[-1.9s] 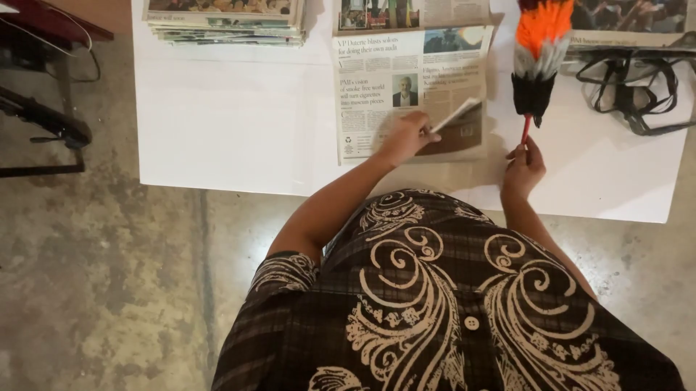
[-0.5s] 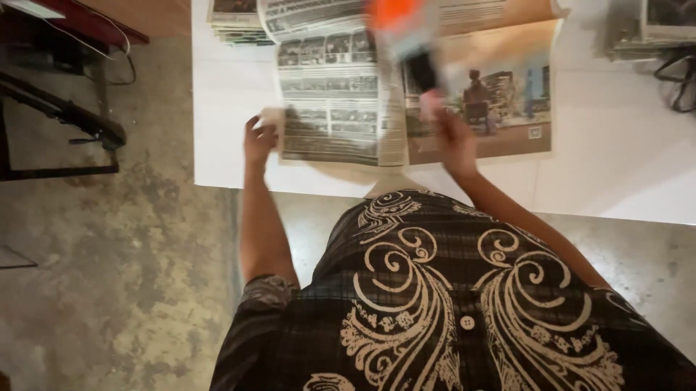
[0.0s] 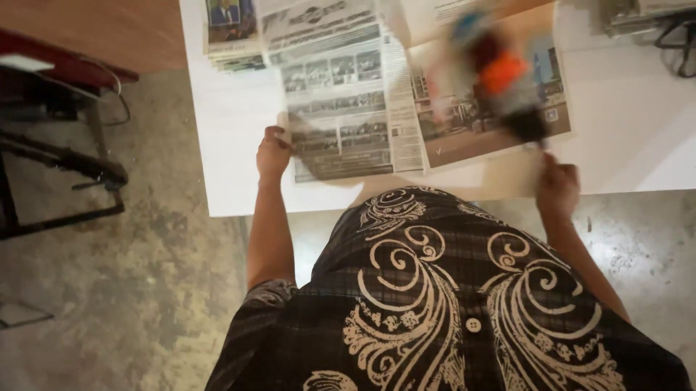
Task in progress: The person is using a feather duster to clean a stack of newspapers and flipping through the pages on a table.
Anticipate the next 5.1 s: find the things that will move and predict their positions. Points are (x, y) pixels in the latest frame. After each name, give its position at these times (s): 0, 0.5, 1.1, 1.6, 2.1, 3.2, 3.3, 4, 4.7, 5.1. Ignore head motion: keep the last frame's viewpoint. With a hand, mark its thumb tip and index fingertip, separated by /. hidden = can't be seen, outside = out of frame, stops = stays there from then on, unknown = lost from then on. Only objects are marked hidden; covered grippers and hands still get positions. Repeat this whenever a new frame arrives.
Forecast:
multicolored feather duster: (513, 96) (387, 46) (401, 108) (550, 72) (547, 64) (524, 52) (567, 54) (450, 31) (453, 122) (515, 86)
newspaper: (409, 67) (420, 74) (420, 77) (418, 77) (417, 76) (410, 77) (412, 79) (411, 79) stops
left hand: (293, 149)/(281, 135) (300, 90)/(294, 96) (291, 92)/(289, 100) (288, 92)/(288, 97) (286, 96)/(289, 97) (301, 111)/(279, 109) (293, 122)/(275, 121) (290, 126)/(279, 123) (278, 120)/(276, 127) (283, 117)/(277, 123)
right hand: (540, 166)/(544, 160) (449, 112)/(443, 88) (476, 157)/(469, 149) (551, 159)/(547, 155) (518, 143)/(551, 131) (510, 115)/(495, 120) (520, 121)/(512, 125) (476, 114)/(473, 98) (507, 168)/(501, 157) (532, 161)/(530, 143)

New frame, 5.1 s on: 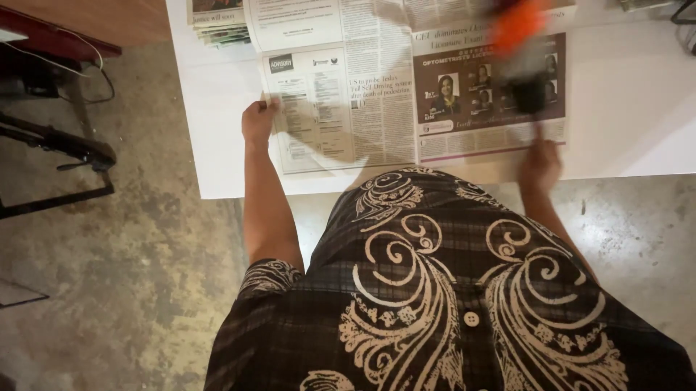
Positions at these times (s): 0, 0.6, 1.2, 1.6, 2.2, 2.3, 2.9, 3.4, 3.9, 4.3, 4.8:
multicolored feather duster: (522, 62) (591, 43) (549, 36) (628, 38) (630, 21) (635, 19) (548, 19) (554, 14) (546, 11) (357, 55) (543, 17)
left hand: (277, 102)/(272, 108) (287, 104)/(277, 110) (279, 98)/(273, 101) (282, 101)/(275, 97) (284, 104)/(280, 97) (284, 104)/(281, 97) (366, 64)/(344, 32) (317, 76)/(303, 61) (280, 98)/(274, 95) (279, 102)/(279, 104) (278, 106)/(279, 104)
right hand: (538, 143)/(537, 124) (524, 121)/(565, 122) (519, 125)/(562, 113) (525, 129)/(558, 115) (514, 109)/(530, 103) (514, 105)/(537, 103) (464, 106)/(480, 97) (480, 96)/(491, 101) (500, 95)/(513, 70) (443, 101)/(413, 77) (531, 123)/(540, 97)

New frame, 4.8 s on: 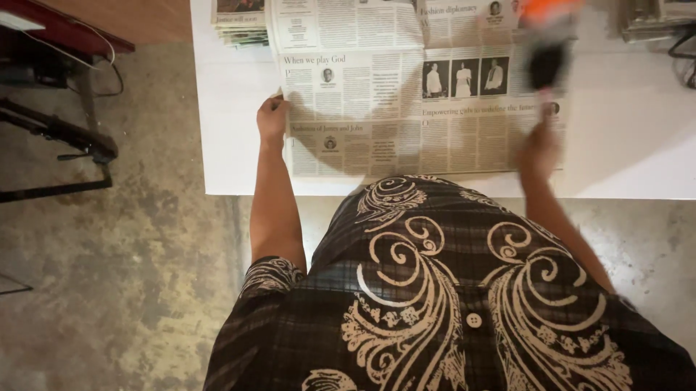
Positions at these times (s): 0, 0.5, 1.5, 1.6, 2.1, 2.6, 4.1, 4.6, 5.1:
multicolored feather duster: (548, 35) (491, 95) (536, 58) (547, 49) (443, 45) (589, 27) (499, 12) (338, 30) outside
left hand: (287, 104)/(288, 103) (285, 100)/(287, 100) (286, 104)/(285, 106) (290, 106)/(289, 108) (290, 110)/(287, 111) (291, 105)/(285, 106) (333, 96)/(322, 89) (286, 128)/(283, 129) (282, 136)/(279, 138)
right hand: (532, 136)/(542, 111) (539, 156)/(538, 158) (560, 145)/(557, 123) (560, 140)/(561, 120) (488, 120)/(487, 110) (542, 116)/(581, 115) (497, 89)/(476, 93) (419, 103)/(404, 85) (537, 77)/(540, 38)

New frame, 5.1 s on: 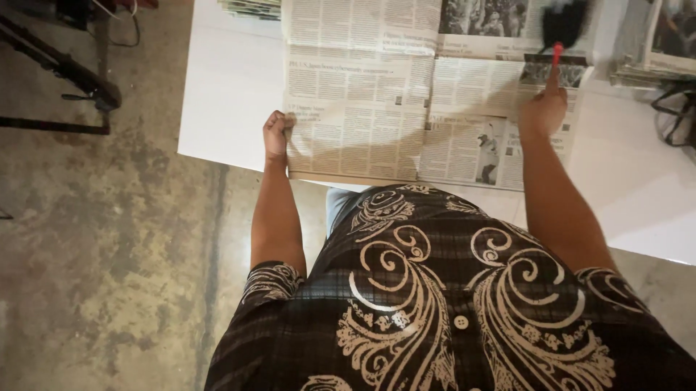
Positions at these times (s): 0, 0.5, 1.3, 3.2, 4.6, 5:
multicolored feather duster: (564, 13) (414, 99) (470, 104) (456, 51) (551, 17) (407, 112)
left hand: (287, 123)/(283, 125) (289, 122)/(286, 122) (291, 108)/(280, 109) (337, 84)/(301, 58) (288, 115)/(292, 117) (292, 114)/(293, 113)
right hand: (544, 99)/(553, 61) (481, 147)/(473, 142) (516, 171)/(516, 180) (470, 125)/(471, 114) (528, 97)/(534, 64) (480, 158)/(475, 156)

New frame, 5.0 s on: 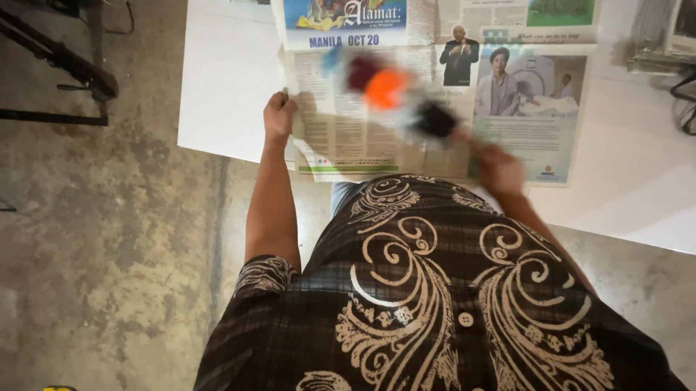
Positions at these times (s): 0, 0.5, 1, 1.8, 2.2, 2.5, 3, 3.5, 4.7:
multicolored feather duster: (409, 104) (486, 106) (607, 46) (567, 49) (568, 43) (571, 36) (562, 31) (557, 23) (534, 14)
left hand: (291, 105)/(293, 104) (292, 104)/(292, 104) (288, 104)/(291, 103) (288, 104)/(289, 104) (289, 106)/(288, 110) (292, 108)/(284, 94) (445, 94)/(426, 38) (362, 93)/(377, 33) (297, 110)/(292, 107)
right hand: (483, 154)/(478, 151) (533, 177)/(529, 179) (583, 145)/(587, 118) (535, 142)/(546, 145) (520, 141)/(533, 141) (520, 148)/(528, 140) (464, 134)/(482, 111) (490, 122)/(496, 121) (533, 106)/(533, 77)

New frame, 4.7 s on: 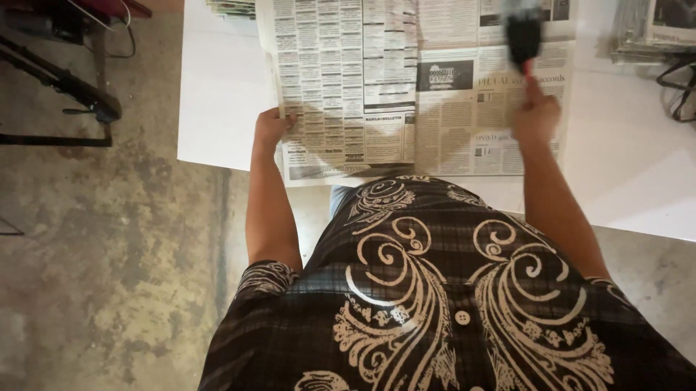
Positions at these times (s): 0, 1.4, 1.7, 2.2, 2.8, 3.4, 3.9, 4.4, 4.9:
multicolored feather duster: (522, 16) (535, 96) (587, 74) (550, 50) (559, 40) (567, 29) (501, 30) (366, 70) (578, 19)
newspaper: (416, 67) (420, 77) (422, 79) (424, 73) (427, 72) (434, 72) (410, 70) stops
left hand: (296, 119)/(290, 116) (294, 117)/(289, 116) (296, 118)/(290, 120) (304, 117)/(297, 119) (394, 98)/(387, 63) (331, 97)/(342, 65) (290, 105)/(290, 94) (296, 115)/(297, 101) (289, 120)/(292, 104)
right hand: (527, 106)/(525, 77) (555, 171)/(551, 161) (545, 160)/(556, 160) (513, 140)/(545, 135) (487, 122)/(492, 107) (512, 110)/(490, 119) (501, 113)/(509, 91) (439, 118)/(430, 103) (556, 110)/(565, 83)

